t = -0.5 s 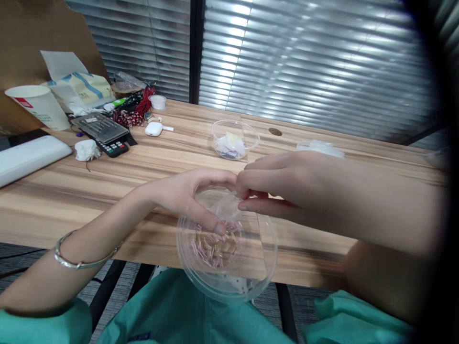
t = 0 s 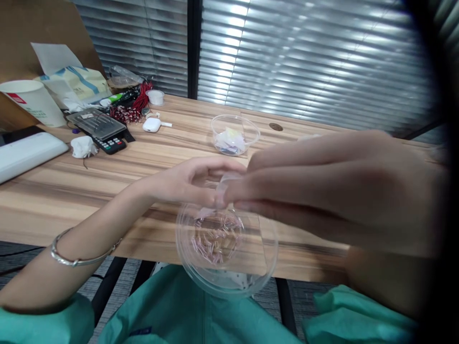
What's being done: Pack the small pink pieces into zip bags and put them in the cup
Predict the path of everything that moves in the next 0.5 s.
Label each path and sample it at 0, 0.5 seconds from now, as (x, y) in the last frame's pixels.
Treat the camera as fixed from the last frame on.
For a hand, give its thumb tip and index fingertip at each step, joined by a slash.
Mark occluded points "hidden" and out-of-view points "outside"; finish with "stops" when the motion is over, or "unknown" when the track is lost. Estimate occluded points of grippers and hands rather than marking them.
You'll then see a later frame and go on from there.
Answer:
small clear zip bag: (225, 191) (218, 177)
left hand: (225, 209)/(252, 180) (232, 163)/(244, 158)

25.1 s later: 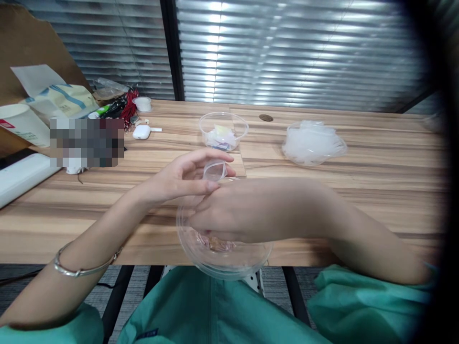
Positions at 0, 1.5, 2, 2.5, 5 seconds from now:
left hand: (216, 190)/(233, 159) (217, 198)/(228, 177) (217, 196)/(235, 164) (220, 197)/(235, 170) (217, 183)/(229, 157)
right hand: (216, 223)/(223, 241) (216, 204)/(230, 200) (220, 157)/(205, 175) (213, 158)/(214, 176) (219, 192)/(224, 206)

